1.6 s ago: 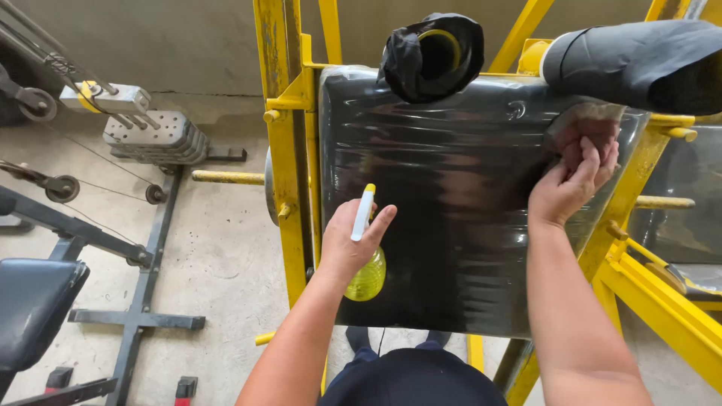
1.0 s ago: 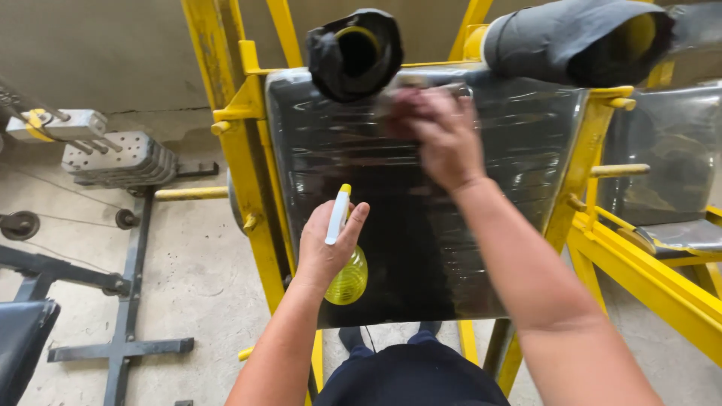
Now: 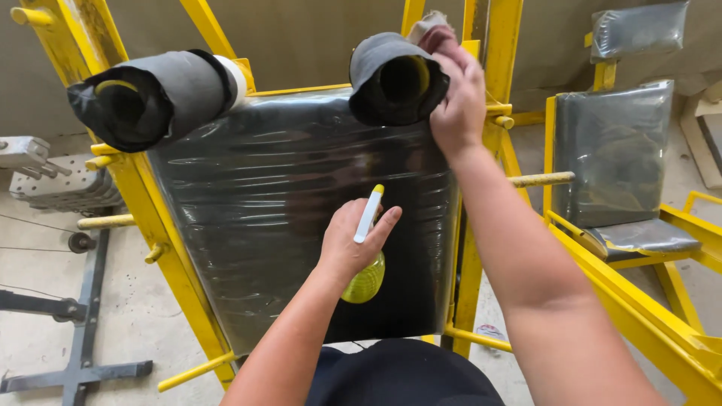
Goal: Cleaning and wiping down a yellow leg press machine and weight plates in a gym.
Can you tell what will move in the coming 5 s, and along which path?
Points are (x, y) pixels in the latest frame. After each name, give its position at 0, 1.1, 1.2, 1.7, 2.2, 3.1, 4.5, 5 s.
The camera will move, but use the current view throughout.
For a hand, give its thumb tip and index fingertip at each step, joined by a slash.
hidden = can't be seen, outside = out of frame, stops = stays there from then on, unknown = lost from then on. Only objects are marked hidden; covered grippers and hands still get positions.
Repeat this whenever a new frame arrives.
yellow spray bottle with white trigger: (363, 261) (341, 259) (333, 261) (254, 270) (228, 283) (222, 296) (250, 307) (186, 291)
dark cleaning rag: (434, 37) (451, 98) (389, 142) (308, 133) (389, 160) (417, 223) (396, 193) (191, 157)
left hand: (398, 212)/(377, 221) (357, 203)/(346, 218) (349, 203)/(337, 220) (270, 212)/(266, 221) (252, 232)/(252, 239) (255, 250)/(249, 261) (251, 247)/(249, 265) (194, 233)/(197, 239)
right hand: (435, 84)/(435, 60) (405, 119)/(402, 97) (381, 176)/(368, 172) (297, 160)/(284, 146) (385, 190)/(378, 175) (403, 242)/(407, 222) (371, 214)/(401, 172) (180, 184)/(159, 146)

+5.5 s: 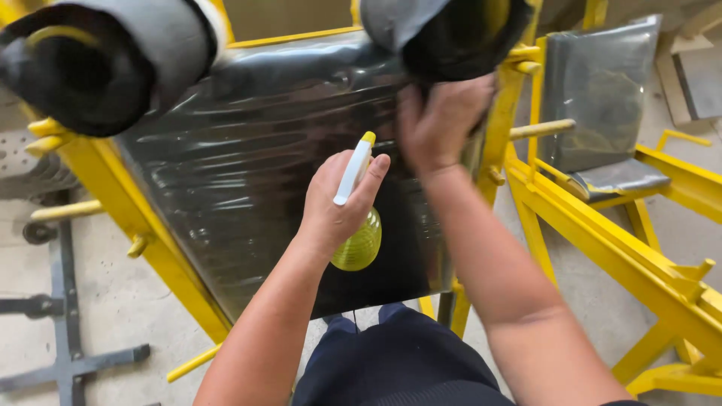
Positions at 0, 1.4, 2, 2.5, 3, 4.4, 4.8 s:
yellow spray bottle with white trigger: (355, 222) (535, 96) (528, 96) (516, 142) (499, 144) (432, 154) (377, 160)
dark cleaning rag: (451, 96) outside outside outside (536, 24) (446, 31) (586, 45)
left hand: (385, 162)/(370, 173) (605, 8)/(552, 43) (555, 39)/(525, 35) (545, 90)/(518, 85) (526, 89)/(501, 82) (453, 105)/(435, 79) (401, 113)/(387, 81)
right hand: (409, 93)/(444, 60) outside outside (522, 38)/(514, 11) (532, 55)/(517, 42) (437, 56)/(450, 16) (581, 78)/(618, 4)

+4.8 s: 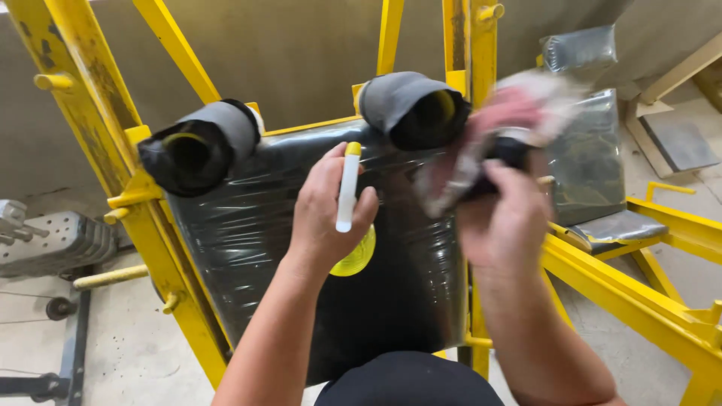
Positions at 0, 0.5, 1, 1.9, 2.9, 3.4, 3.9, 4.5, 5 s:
yellow spray bottle with white trigger: (351, 229) (332, 231) (329, 255) (430, 308) (498, 320) (506, 323) (513, 325) (505, 327) (498, 332)
dark cleaning rag: (496, 141) (425, 69) (392, 210) (474, 233) (507, 282) (508, 277) (511, 237) (505, 257) (500, 273)
left hand: (368, 191)/(356, 168) (353, 193)/(345, 169) (346, 215)/(345, 203) (451, 281)/(446, 270) (511, 296)/(504, 285) (520, 295)/(509, 287) (535, 294)/(510, 292) (524, 295)/(504, 293) (516, 297)/(499, 296)
right hand: (496, 164)/(514, 113) (375, 125)/(375, 116) (382, 245)/(370, 216) (463, 255)/(479, 227) (504, 299)/(503, 282) (505, 292)/(508, 279) (504, 250)/(513, 239) (502, 268)/(508, 256) (492, 285)/(501, 271)

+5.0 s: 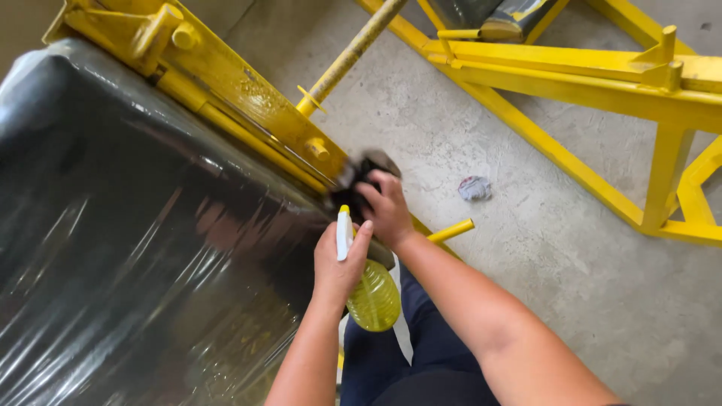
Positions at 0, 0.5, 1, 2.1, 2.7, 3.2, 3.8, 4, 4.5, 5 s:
yellow spray bottle with white trigger: (367, 282) (384, 302) (367, 317) (346, 327) (322, 333) (317, 325) (310, 311) (307, 320) (267, 363) (250, 399)
dark cleaning rag: (363, 186) (413, 224) (424, 239) (357, 215) (336, 222) (357, 227) (163, 135) (326, 226) (112, 225) (216, 254)
left hand: (371, 226)/(356, 232) (406, 253)/(388, 258) (394, 280)/(384, 277) (366, 290)/(361, 282) (329, 288)/(330, 277) (310, 277)/(308, 266) (288, 271)/(285, 261) (289, 280)/(285, 271) (239, 327)/(235, 316) (229, 362)/(225, 349)
right hand: (365, 203)/(359, 186) (408, 247)/(405, 240) (415, 254)/(413, 252) (366, 229)/(366, 211) (343, 237)/(333, 219) (360, 248)/(352, 221) (200, 177)/(148, 163) (336, 249)/(312, 247) (157, 261)/(102, 262) (235, 295)/(204, 279)

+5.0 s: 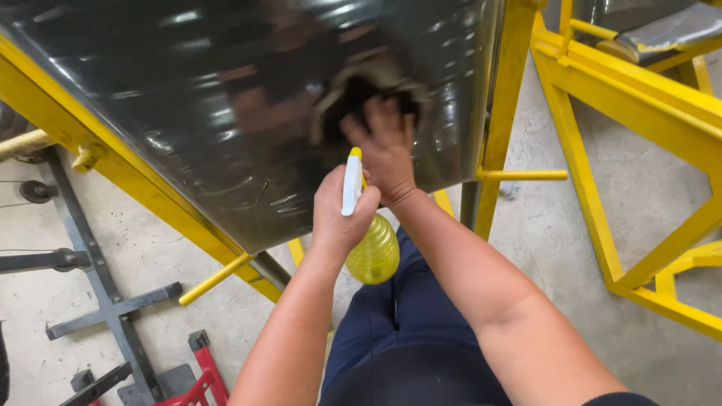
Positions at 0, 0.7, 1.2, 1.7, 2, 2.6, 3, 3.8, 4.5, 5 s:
yellow spray bottle with white trigger: (368, 232) (361, 257) (390, 264) (465, 228) (473, 225) (476, 234) (459, 262) (346, 307) (278, 318) (255, 324)
dark cleaning rag: (370, 104) (421, 147) (470, 149) (494, 162) (492, 87) (450, 134) (464, 171) (295, 238) (234, 248) (239, 251)
left hand: (368, 189)/(366, 178) (375, 219)/(370, 208) (409, 232)/(405, 221) (495, 183)/(478, 187) (498, 182)/(472, 189) (480, 189)/(463, 199) (462, 218)/(446, 229) (323, 272)/(325, 274) (250, 285)/(259, 291) (231, 289)/(240, 290)
right hand: (356, 153)/(346, 120) (410, 177)/(413, 149) (447, 177)/(467, 150) (473, 192)/(488, 169) (500, 101)/(501, 71) (453, 172)/(438, 158) (486, 198)/(457, 195) (323, 265)/(307, 262) (255, 272)/(245, 269) (255, 273)/(248, 274)

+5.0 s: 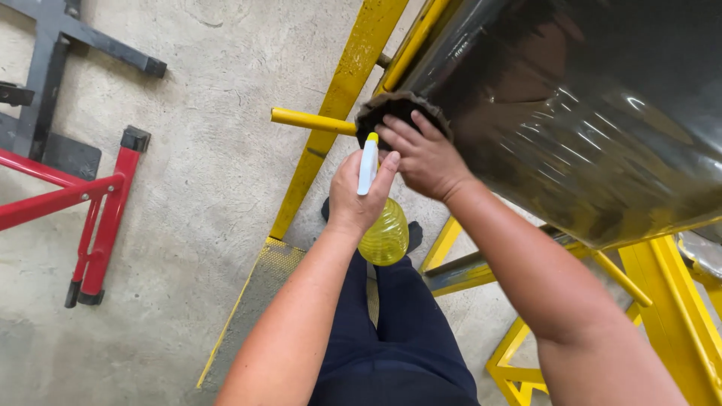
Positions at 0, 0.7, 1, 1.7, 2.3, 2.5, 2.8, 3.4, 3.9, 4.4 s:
yellow spray bottle with white trigger: (379, 215) (380, 203) (381, 198) (379, 197) (398, 171) (415, 149) (445, 118) (503, 62) (487, 37) (438, 64)
dark cleaning rag: (400, 120) (518, 106) (422, 124) (412, 73) outside (464, 10) outside outside outside outside
left hand: (396, 158)/(385, 164) (414, 149)/(394, 160) (415, 144)/(397, 153) (407, 142)/(391, 151) (430, 96)/(407, 124) (456, 61)/(434, 87) (492, 17)/(457, 57) outside outside outside
right hand: (392, 157)/(381, 150) (484, 138)/(476, 113) (416, 158)/(408, 140) (401, 106)/(401, 108) outside (442, 47)/(442, 47) outside outside outside unknown

